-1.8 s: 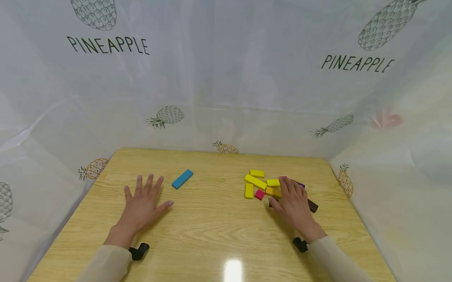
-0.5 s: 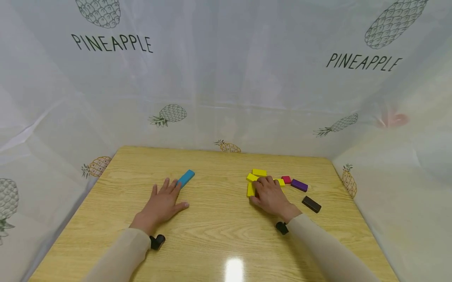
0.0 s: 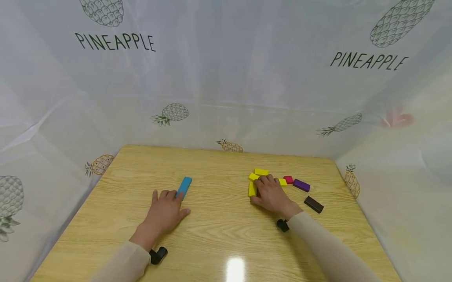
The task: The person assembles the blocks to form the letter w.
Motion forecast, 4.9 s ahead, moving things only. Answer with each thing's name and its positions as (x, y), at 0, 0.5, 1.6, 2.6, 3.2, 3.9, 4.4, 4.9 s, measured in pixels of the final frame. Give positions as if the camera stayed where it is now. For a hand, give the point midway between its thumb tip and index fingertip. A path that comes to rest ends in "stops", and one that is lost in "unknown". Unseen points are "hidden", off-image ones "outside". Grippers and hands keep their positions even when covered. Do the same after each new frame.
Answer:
long blue block: (184, 187) (189, 195) (203, 204) stops
short yellow block: (252, 189) (252, 189) (252, 189) (251, 189) (249, 188) (237, 184) (226, 180) (211, 175)
left hand: (185, 204) (188, 202) (203, 206) stops
right hand: (254, 192) (254, 191) (255, 193) (254, 193) (251, 191) (240, 186) (228, 181) (213, 177)

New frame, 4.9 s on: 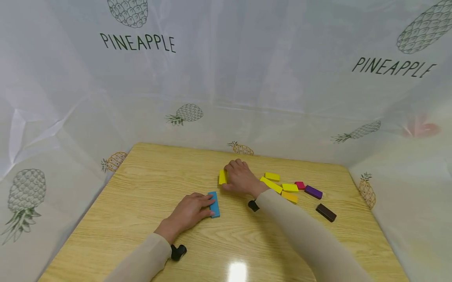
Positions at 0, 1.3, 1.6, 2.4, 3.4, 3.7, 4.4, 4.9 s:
short yellow block: (222, 177) (208, 181) (209, 183) stops
left hand: (215, 209) (214, 208) (214, 208) (214, 209) (214, 202) (214, 199) unknown
right hand: (225, 179) (210, 179) (211, 180) (211, 183) (216, 180) (223, 181) (255, 185) (274, 192)

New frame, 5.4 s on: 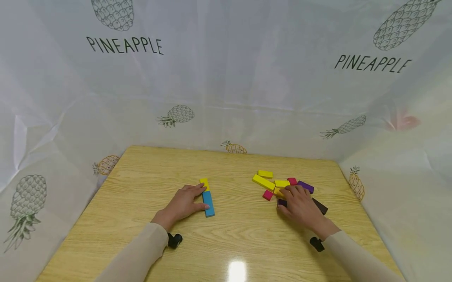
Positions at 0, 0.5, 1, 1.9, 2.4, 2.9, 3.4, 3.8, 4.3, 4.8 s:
small purple square block: (282, 203) (282, 203) (281, 204) (273, 204) (261, 203) (248, 204) (235, 209) (229, 213) (223, 218) (219, 221)
right hand: (283, 202) (287, 207) (288, 208) (280, 207) (265, 206) (252, 206) (239, 212) (232, 216) (226, 221) (223, 224)

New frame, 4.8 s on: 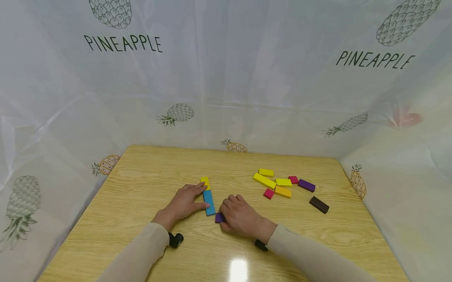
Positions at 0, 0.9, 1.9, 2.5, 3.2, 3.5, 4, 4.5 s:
orange block: (283, 191) (283, 191) (283, 191) (280, 190) (277, 199) (267, 205) stops
right hand: (222, 220) (221, 220) (249, 201) (286, 199) (281, 207) (272, 210) stops

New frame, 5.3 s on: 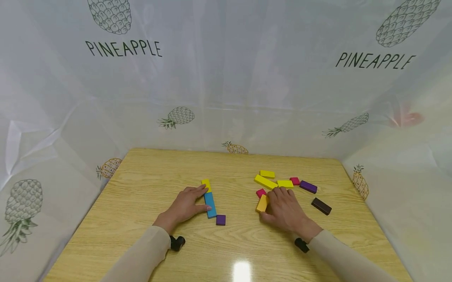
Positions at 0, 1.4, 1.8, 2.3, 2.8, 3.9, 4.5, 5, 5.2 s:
orange block: (263, 203) (235, 204) (233, 207) stops
right hand: (268, 210) (240, 210) (238, 212) (236, 213) (235, 214) (259, 202) (303, 198) (330, 214) (333, 218)

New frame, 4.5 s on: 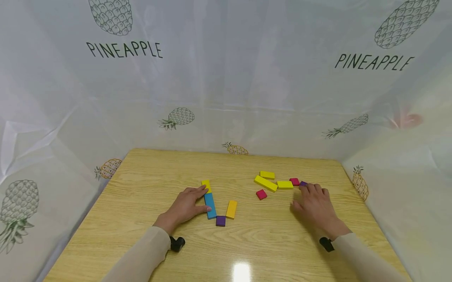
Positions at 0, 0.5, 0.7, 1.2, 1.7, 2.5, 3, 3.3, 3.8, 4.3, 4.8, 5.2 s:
dark brown block: (320, 207) (320, 207) (321, 207) (318, 210) (317, 209) (318, 209) (318, 207) (315, 204) (302, 196) (286, 192) (269, 188) (250, 186)
right hand: (303, 199) (330, 214) (333, 218) (324, 222) (322, 210) (322, 211) (324, 211) (321, 208) (306, 199) (292, 194) (273, 192) (254, 189)

